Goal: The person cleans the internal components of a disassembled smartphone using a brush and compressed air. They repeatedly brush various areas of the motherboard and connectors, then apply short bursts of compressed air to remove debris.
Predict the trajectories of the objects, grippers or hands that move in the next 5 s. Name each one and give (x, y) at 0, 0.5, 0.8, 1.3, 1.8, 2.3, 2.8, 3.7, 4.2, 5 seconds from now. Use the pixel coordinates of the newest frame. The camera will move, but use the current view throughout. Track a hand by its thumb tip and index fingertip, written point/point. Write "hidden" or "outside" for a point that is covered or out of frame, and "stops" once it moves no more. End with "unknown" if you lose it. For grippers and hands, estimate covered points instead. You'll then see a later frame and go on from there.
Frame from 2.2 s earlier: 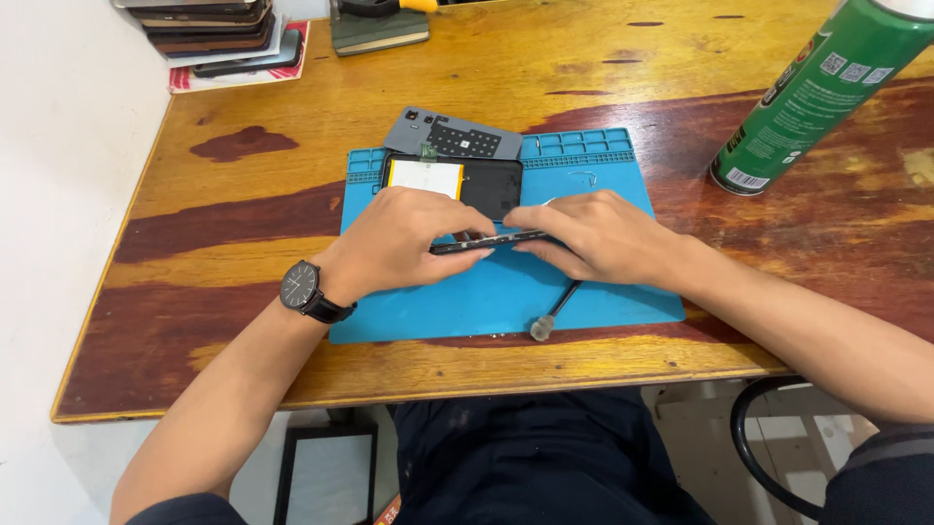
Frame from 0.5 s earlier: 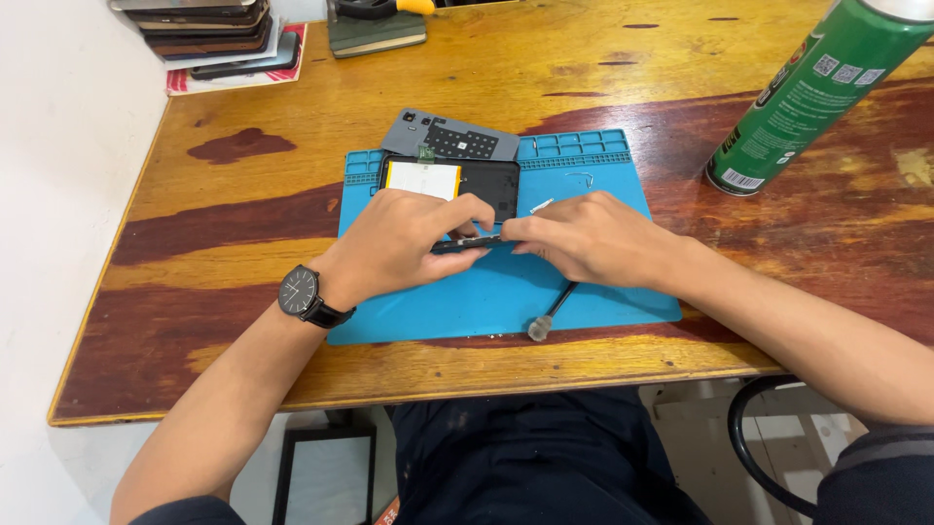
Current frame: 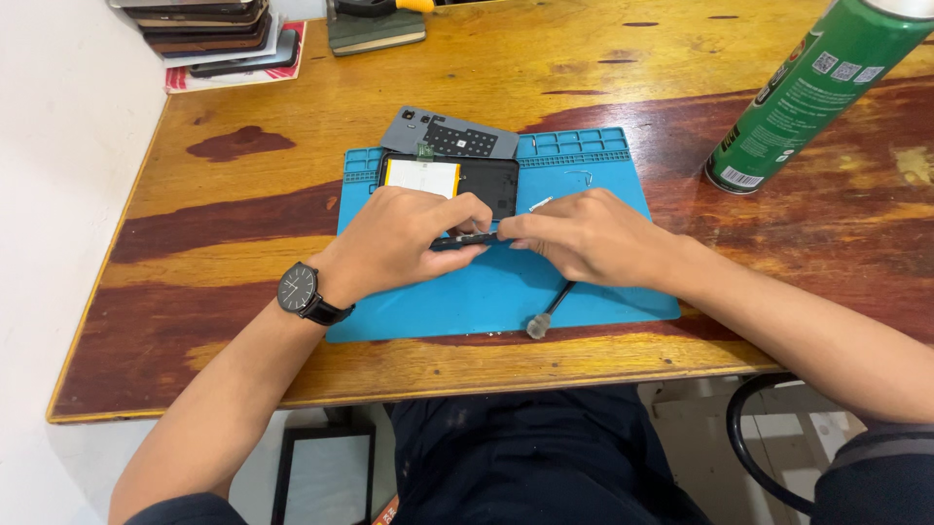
opened smartphone with exposed motherboard: (489, 239) (489, 240) (491, 239) (495, 239) (508, 248) (512, 254) stops
left hand: (479, 249)/(482, 223) (479, 252)/(479, 224) (483, 253)/(480, 230) (480, 254)/(487, 235) (486, 266)/(495, 248) (490, 277)/(495, 257) (481, 281)/(489, 256) (485, 284)/(501, 256) stops
right hand: (523, 252)/(502, 231) (523, 249)/(499, 230) (523, 253)/(508, 230) (520, 253)/(514, 223) (522, 258)/(529, 251) (527, 265)/(543, 263) (524, 273)/(538, 262) (529, 273)/(545, 268) stops

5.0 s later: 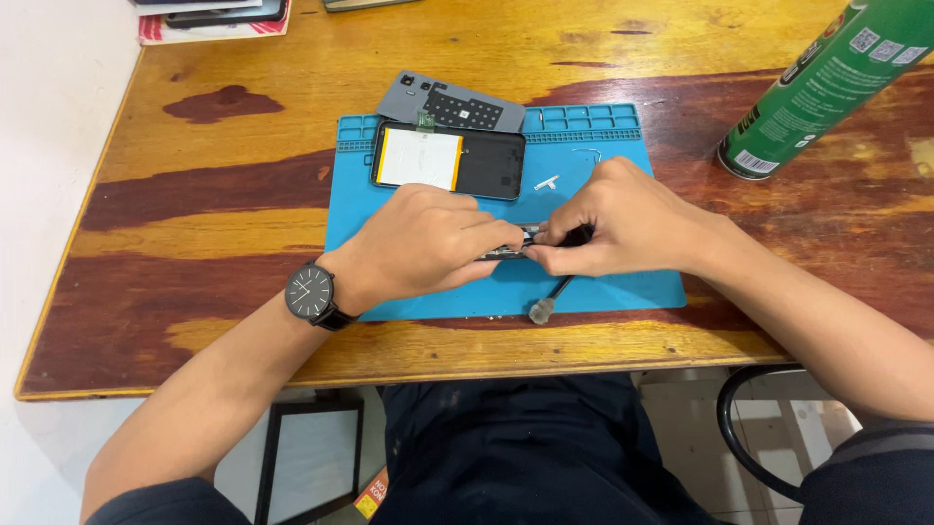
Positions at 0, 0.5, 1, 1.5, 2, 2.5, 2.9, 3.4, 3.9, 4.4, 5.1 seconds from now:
opened smartphone with exposed motherboard: (522, 244) (520, 244) (522, 244) (523, 245) (522, 247) (505, 247) (495, 251) (512, 250) stops
black-handled cleaning brush: (563, 283) (563, 283) (563, 283) (563, 283) (563, 283) (563, 283) (563, 283) (563, 283) (628, 235) (549, 191) (527, 220)
left hand: (494, 269)/(511, 239) (494, 268)/(511, 240) (492, 270)/(512, 239) (492, 269)/(512, 240) (492, 270)/(507, 246) (487, 282)/(484, 253) (484, 288)/(487, 248) (479, 292)/(489, 207) (469, 291)/(472, 212) (449, 282)/(447, 214) (439, 295)/(445, 214)
right hand: (540, 256)/(556, 255) (540, 259)/(556, 254) (539, 259)/(550, 253) (539, 259)/(560, 257) (537, 283)/(559, 256) (529, 289)/(521, 208) (517, 293)/(510, 210) (614, 297)/(575, 213) (629, 220)/(631, 220) (574, 182)/(565, 171) (563, 224)/(541, 212)

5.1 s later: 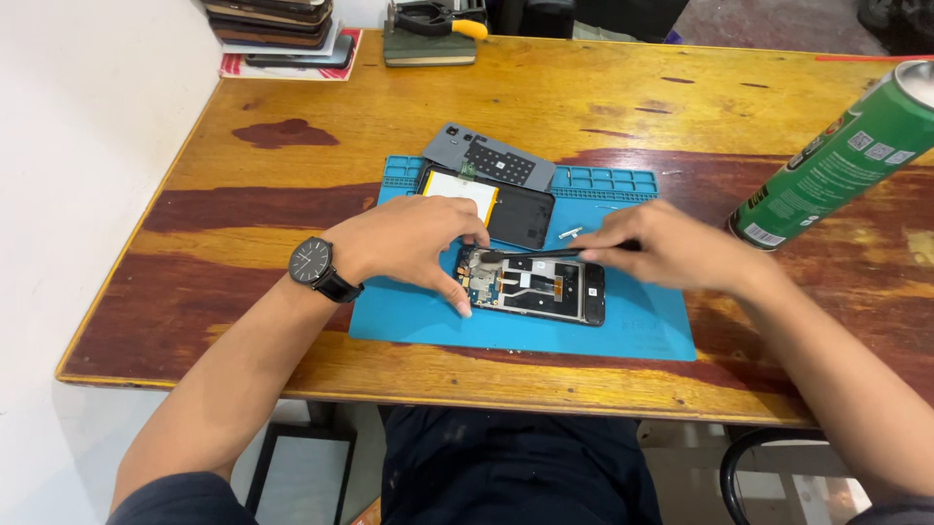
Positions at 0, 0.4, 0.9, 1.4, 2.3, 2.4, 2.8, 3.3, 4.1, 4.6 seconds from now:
black-handled cleaning brush: (558, 252) (563, 252) (545, 265) (564, 259) (552, 268) (559, 265) (562, 251) (551, 272) (562, 287) (567, 281)
left hand: (463, 318)/(475, 246) (470, 319)/(478, 245) (461, 323)/(478, 244) (453, 317)/(474, 248) (451, 272)/(442, 251) (450, 275)/(441, 250) (448, 273)/(442, 249) (447, 272)/(441, 252) (446, 274)/(439, 251) (451, 226)/(444, 208)
right hand: (582, 266)/(562, 254) (580, 269)/(565, 254) (573, 274)/(558, 259) (582, 273)/(563, 260) (575, 280)/(563, 267) (577, 279)/(562, 263) (574, 270)/(566, 259) (571, 286)/(553, 271) (583, 289)/(562, 275) (582, 288)/(562, 274)

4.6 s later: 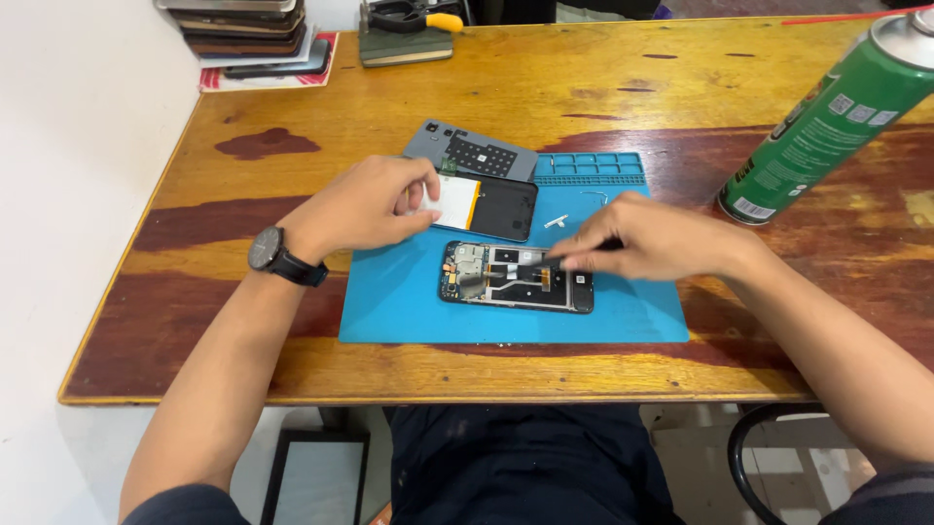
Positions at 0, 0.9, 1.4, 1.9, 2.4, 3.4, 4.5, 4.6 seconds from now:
black-handled cleaning brush: (540, 267) (550, 237) (570, 264) (560, 270) (561, 241) (539, 217) (521, 230) (524, 230)
green spray can with red straw: (825, 124) (825, 124) (825, 124) (825, 124) (825, 124) (825, 124) (779, 137) (770, 145)
left hand: (434, 218)/(426, 201) (452, 220)/(447, 172) (475, 265)/(457, 172) (475, 269)/(461, 177) (476, 265)/(461, 179) (513, 239)/(496, 243) (500, 244)/(494, 240) (502, 241)/(499, 231)
right hand: (570, 272)/(549, 259) (583, 252)/(566, 242) (602, 269)/(580, 259) (593, 275)/(569, 262) (596, 231)/(589, 221) (608, 177)/(618, 135) (832, 46)/(775, 84) (786, 66)/(742, 91)

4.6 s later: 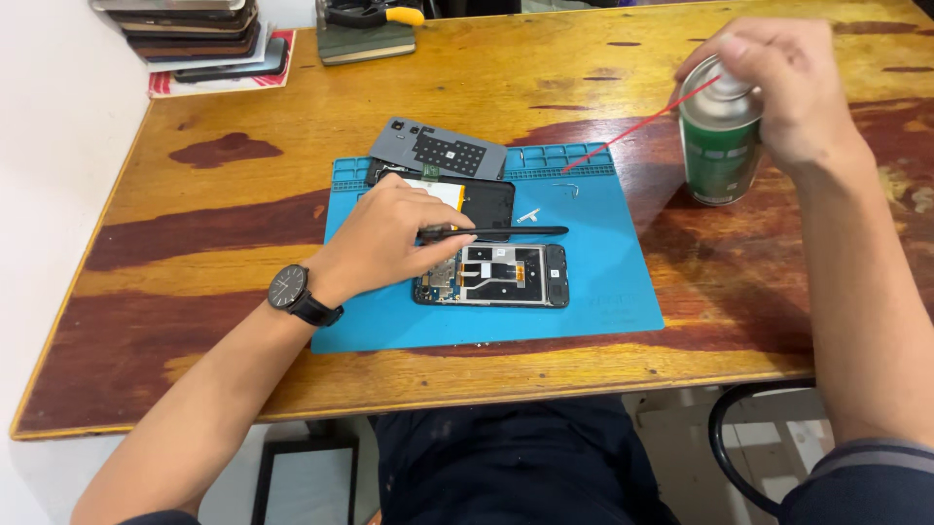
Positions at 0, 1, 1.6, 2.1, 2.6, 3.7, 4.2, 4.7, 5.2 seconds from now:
green spray can with red straw: (721, 134) (644, 174) (642, 178) (644, 177) (637, 175) (600, 201) (598, 203) (604, 207) (607, 217)
right hand: (733, 56)/(694, 81) (610, 164)/(616, 151) (609, 169)/(611, 158) (611, 166)/(613, 153) (616, 165)/(613, 147) (569, 203)/(572, 185) (566, 209)/(570, 187) (571, 214)/(574, 193) (578, 232)/(571, 210)

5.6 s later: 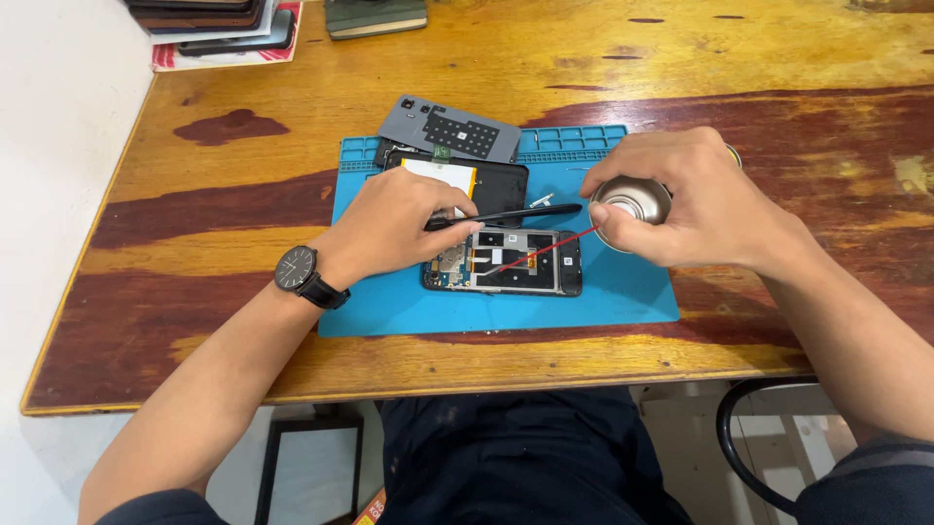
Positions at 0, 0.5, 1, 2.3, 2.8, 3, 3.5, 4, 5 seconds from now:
black-handled cleaning brush: (499, 216) (499, 217) (499, 216) (499, 216) (497, 219) (504, 206) (528, 178) (623, 187) (599, 207)
green spray can with red straw: (633, 204) (667, 191) (724, 158) (849, 102) (848, 99) (849, 100) (892, 63) stops
left hand: (475, 230)/(468, 218) (475, 231)/(468, 217) (476, 231)/(469, 217) (476, 230)/(469, 218) (477, 230)/(459, 227) (477, 212)/(459, 204) (483, 202)/(472, 198) (470, 301)/(468, 211) (485, 290)/(484, 228)
right hand: (601, 218)/(592, 195) (633, 199)/(624, 182) (689, 160)/(679, 140) (922, 5)/(852, 34) outside/(885, 29) outside/(889, 19) (569, 184)/(586, 132) (636, 169)/(668, 178) (596, 201)/(638, 208)

